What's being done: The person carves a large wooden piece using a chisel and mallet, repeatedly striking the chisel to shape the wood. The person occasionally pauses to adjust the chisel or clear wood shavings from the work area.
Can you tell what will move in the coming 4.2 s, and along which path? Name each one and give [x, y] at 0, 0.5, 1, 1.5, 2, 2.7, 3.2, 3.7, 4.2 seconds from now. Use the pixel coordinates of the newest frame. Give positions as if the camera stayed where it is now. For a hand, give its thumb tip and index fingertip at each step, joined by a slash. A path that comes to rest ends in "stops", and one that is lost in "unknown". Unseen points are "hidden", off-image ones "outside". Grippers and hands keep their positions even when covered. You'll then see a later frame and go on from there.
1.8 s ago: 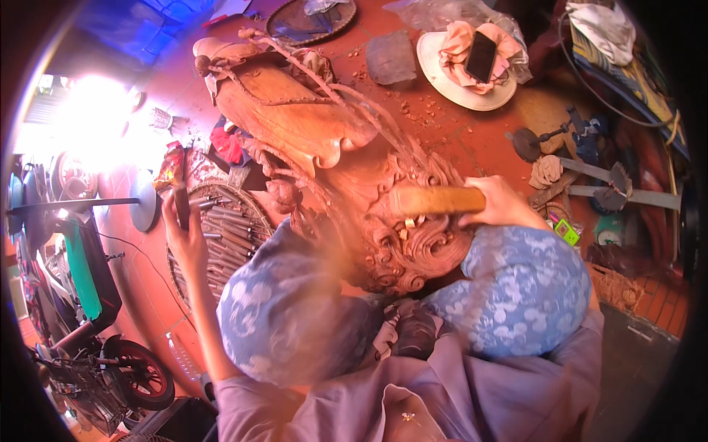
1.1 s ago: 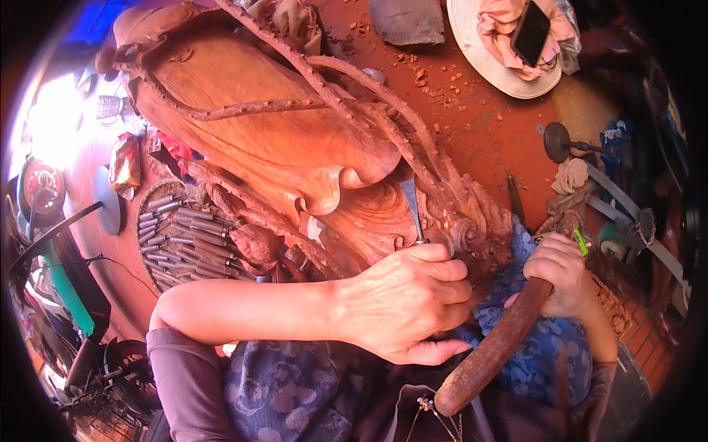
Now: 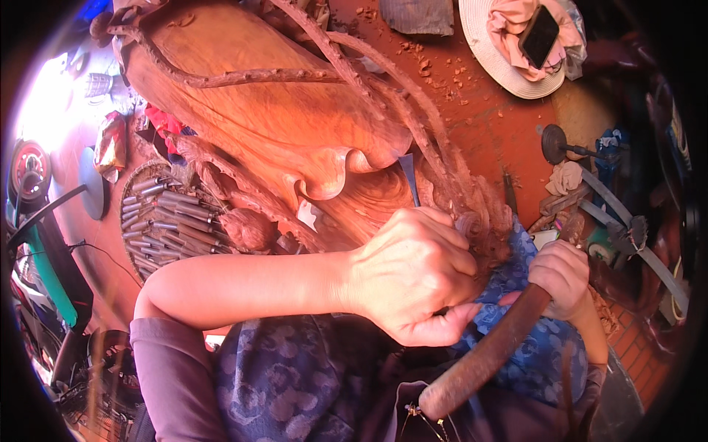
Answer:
flat metal chisel: [414, 190] [413, 181] [417, 190] [416, 189] [418, 185] [415, 176] [411, 174] [415, 164] [409, 160]
wooden club mallet: [504, 335] [514, 326] [509, 319] [509, 321] [514, 319] [512, 293] [511, 284] [535, 315] [539, 309]
left hand: [461, 314]/[435, 296] [469, 297]/[436, 281] [470, 312]/[444, 295] [470, 310]/[446, 291] [483, 296]/[445, 283] [477, 283]/[445, 272] [473, 275]/[434, 266] [476, 264]/[436, 255] [471, 254]/[429, 251]
right hand: [509, 291]/[532, 279] [530, 259]/[554, 264] [522, 263]/[543, 263] [517, 267]/[539, 266] [523, 259]/[547, 260] [529, 238]/[546, 246] [531, 229]/[547, 238] [535, 232]/[551, 244] [528, 239]/[546, 248]

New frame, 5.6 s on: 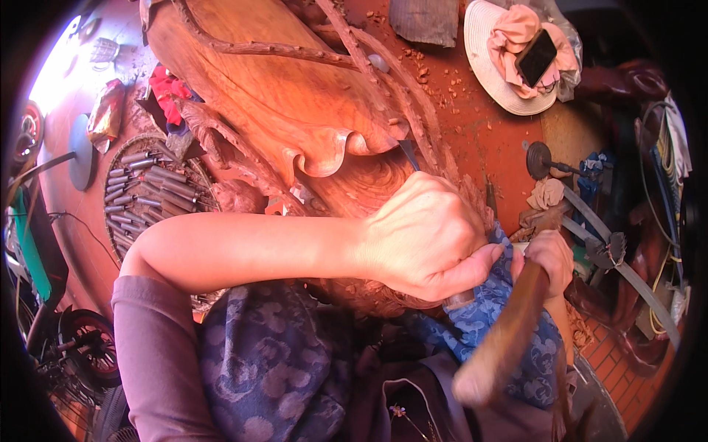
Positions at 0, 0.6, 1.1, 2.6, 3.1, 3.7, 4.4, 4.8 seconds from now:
wooden club mallet: [517, 318] [505, 282] [505, 300] [506, 300] [514, 328] [524, 324] [517, 289] [515, 313]
left hand: [479, 258]/[437, 254] [471, 252]/[434, 248] [468, 248]/[429, 244] [470, 269]/[436, 260] [485, 256]/[447, 255] [485, 246]/[448, 246] [484, 263]/[439, 250] [482, 256]/[442, 253]
right hand: [508, 248]/[532, 253] [523, 233]/[537, 242] [522, 224]/[536, 234] [505, 242]/[526, 245] [507, 256]/[531, 263] [518, 243]/[538, 251] [525, 229]/[541, 242] [510, 245]/[533, 252]

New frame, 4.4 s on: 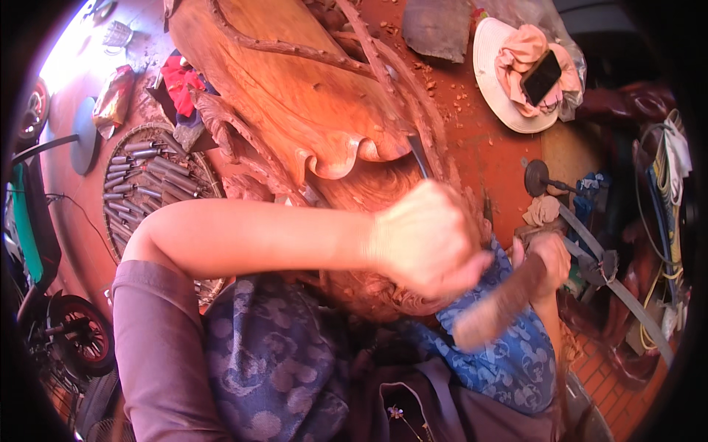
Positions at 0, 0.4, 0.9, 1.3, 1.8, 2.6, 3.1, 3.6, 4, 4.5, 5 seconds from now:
flat metal chisel: [424, 166] [418, 169] [418, 154] [415, 154] [413, 153] [421, 163] [420, 157] [420, 155] [420, 149] [419, 148] [421, 168]
wooden club mallet: [511, 295] [508, 318] [505, 300] [514, 318] [507, 305] [509, 312] [512, 280] [502, 278] [517, 315] [510, 304] [503, 296]
left hand: [481, 267]/[438, 253] [480, 259]/[441, 255] [485, 244]/[434, 238] [471, 238]/[428, 235] [462, 236]/[421, 231] [484, 256]/[443, 249] [485, 242]/[442, 241] [481, 240]/[439, 239] [476, 233]/[433, 231] [473, 234]/[430, 229] [480, 268]/[437, 257]
right hand: [521, 237]/[536, 250] [506, 253]/[528, 259] [513, 240]/[530, 248] [512, 245]/[531, 253] [514, 237]/[531, 244] [505, 250]/[528, 255] [516, 239]/[533, 245] [514, 238]/[534, 247] [510, 243]/[528, 248] [506, 239]/[523, 243] [498, 248]/[518, 251]

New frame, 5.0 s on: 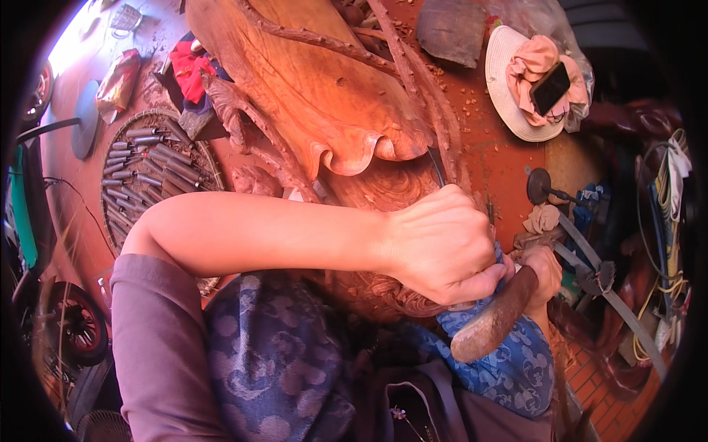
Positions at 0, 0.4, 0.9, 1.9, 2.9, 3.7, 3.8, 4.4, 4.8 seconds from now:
flat metal chisel: [439, 173] [440, 165] [440, 162] [434, 141] [436, 156] [431, 194] [431, 190] [426, 182] [426, 181]
wooden club mallet: [507, 305] [522, 327] [528, 319] [519, 312] [515, 308] [502, 311] [497, 314] [488, 310] [484, 310]
left hand: [490, 276]/[449, 263] [510, 249]/[467, 249] [512, 242]/[467, 241] [496, 229]/[450, 224] [504, 239]/[459, 237] [474, 305]/[445, 289] [478, 302]/[443, 287] [480, 290]/[451, 280] [478, 288]/[448, 278]
right hand: [504, 257]/[523, 261] [505, 272]/[532, 270] [522, 251]/[532, 260] [517, 252]/[526, 260] [513, 252]/[525, 262] [487, 269]/[519, 265] [484, 274]/[518, 267] [477, 286]/[515, 269] [475, 283]/[512, 268]

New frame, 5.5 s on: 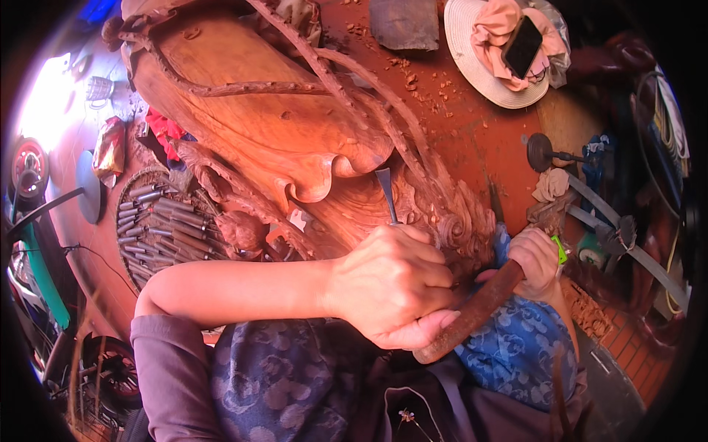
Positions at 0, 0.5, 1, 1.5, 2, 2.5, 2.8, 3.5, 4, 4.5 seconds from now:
flat metal chisel: [389, 202] [388, 202] [381, 203] [381, 202] [382, 199] [387, 189] [390, 207] [382, 195] [386, 188] [380, 189]
wooden club mallet: [485, 301] [483, 301] [479, 301] [477, 300] [489, 324] [510, 331] [500, 325] [490, 317] [493, 325] [475, 304]
left hand: [445, 321]/[420, 306] [443, 316]/[418, 303] [435, 315]/[416, 302] [436, 318]/[408, 303] [445, 301]/[405, 295] [446, 291]/[413, 287] [437, 328]/[414, 314] [440, 304]/[407, 294] [442, 286]/[403, 284] [432, 285]/[409, 282]
right hand: [485, 275]/[510, 255] [484, 279]/[510, 257] [493, 275]/[507, 255] [495, 274]/[506, 255] [496, 274]/[522, 261] [508, 259]/[532, 261] [501, 260]/[525, 261] [497, 264]/[521, 264] [504, 260]/[529, 265] [498, 253]/[518, 258]

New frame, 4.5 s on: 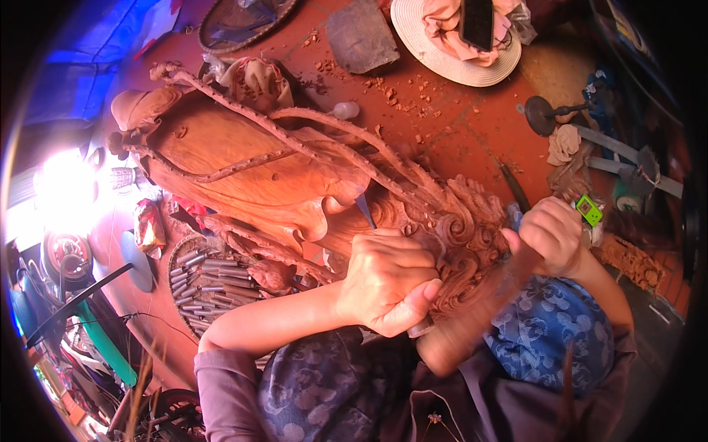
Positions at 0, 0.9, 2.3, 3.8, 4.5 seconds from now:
wooden club mallet: [496, 296] [506, 309] [510, 299] [513, 298] [516, 298]
left hand: [433, 289]/[415, 290] [434, 298]/[420, 293] [441, 282]/[426, 279] [445, 290]/[420, 289] [446, 278]/[417, 278]

